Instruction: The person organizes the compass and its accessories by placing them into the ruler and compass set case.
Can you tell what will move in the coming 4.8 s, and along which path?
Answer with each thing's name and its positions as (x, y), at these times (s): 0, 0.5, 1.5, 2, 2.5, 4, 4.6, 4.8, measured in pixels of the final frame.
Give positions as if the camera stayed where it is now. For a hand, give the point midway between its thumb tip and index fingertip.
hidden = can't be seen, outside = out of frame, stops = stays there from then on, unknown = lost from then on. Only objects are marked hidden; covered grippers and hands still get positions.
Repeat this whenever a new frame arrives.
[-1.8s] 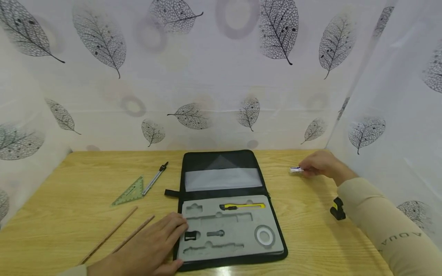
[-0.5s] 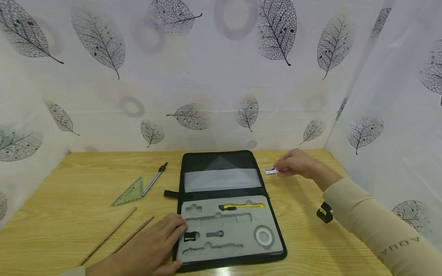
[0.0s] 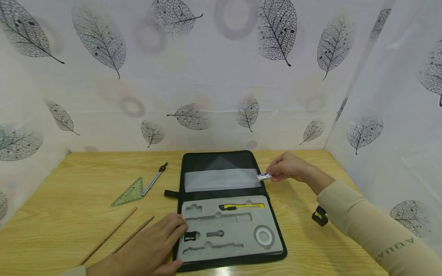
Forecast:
white and blue eraser: (264, 176) (260, 177) (236, 190) (224, 196) (210, 203) (194, 209) stops
right hand: (268, 173) (264, 174) (241, 185) (229, 191) (213, 198) (201, 208) (199, 208) (218, 198)

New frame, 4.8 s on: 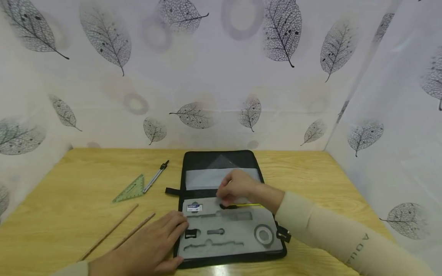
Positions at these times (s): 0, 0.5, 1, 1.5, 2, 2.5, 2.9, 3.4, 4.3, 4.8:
left hand: (189, 243) (189, 243) (189, 243) (189, 243) (189, 243) (189, 244) (188, 244) (171, 225) (146, 183) (153, 175)
right hand: (219, 196) (267, 197) (270, 211) (273, 217) (274, 213) (270, 210) (267, 212) (265, 215) stops

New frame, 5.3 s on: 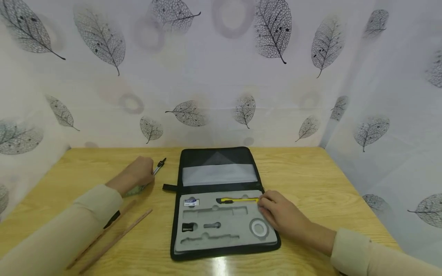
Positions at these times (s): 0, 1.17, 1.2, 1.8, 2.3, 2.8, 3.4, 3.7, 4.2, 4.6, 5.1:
silver and black drawing compass: (155, 172) (156, 180) (157, 180) (156, 181) (163, 184) (174, 193) (190, 213) (196, 222) (206, 236) (210, 241) (211, 241)
left hand: (150, 178) (153, 187) (153, 188) (155, 186) (162, 188) (171, 198) (186, 216) (191, 226) (199, 238) (203, 240) (207, 240)

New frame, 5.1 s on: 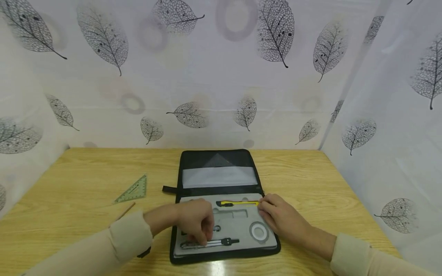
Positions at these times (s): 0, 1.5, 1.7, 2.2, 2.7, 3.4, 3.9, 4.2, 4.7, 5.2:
left hand: (207, 243) (193, 243) (187, 239) (161, 227) (149, 220) (149, 223) (146, 220) (145, 219) (140, 214) (120, 197)

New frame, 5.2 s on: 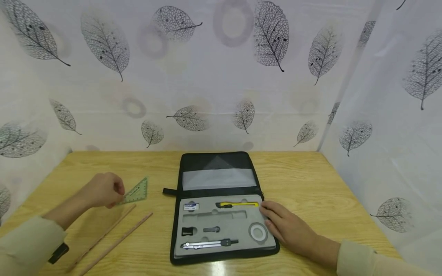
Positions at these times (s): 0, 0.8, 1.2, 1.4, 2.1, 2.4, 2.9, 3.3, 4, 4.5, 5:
transparent green set square: (137, 192) (137, 192) (136, 193) (137, 192) (143, 188) (149, 180) (161, 174) (171, 168) (176, 164) (179, 160) (182, 164)
left hand: (121, 199) (131, 193) (130, 193) (130, 194) (139, 190) (147, 180) (159, 172) (167, 169) (176, 164) (175, 161) (179, 163)

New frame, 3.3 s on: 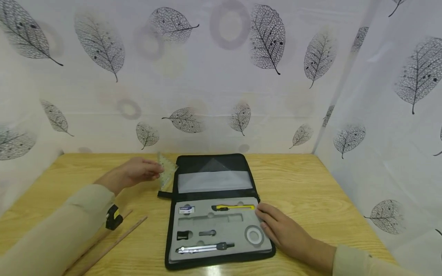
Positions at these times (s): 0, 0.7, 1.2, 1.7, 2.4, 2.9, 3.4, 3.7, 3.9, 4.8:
transparent green set square: (166, 170) (172, 167) (175, 162) (178, 167) (178, 169) (185, 159) (192, 161) (199, 164) (204, 166) (210, 167)
left hand: (163, 171) (172, 166) (170, 163) (174, 165) (174, 165) (182, 161) (187, 161) (193, 165) (197, 169) (191, 171)

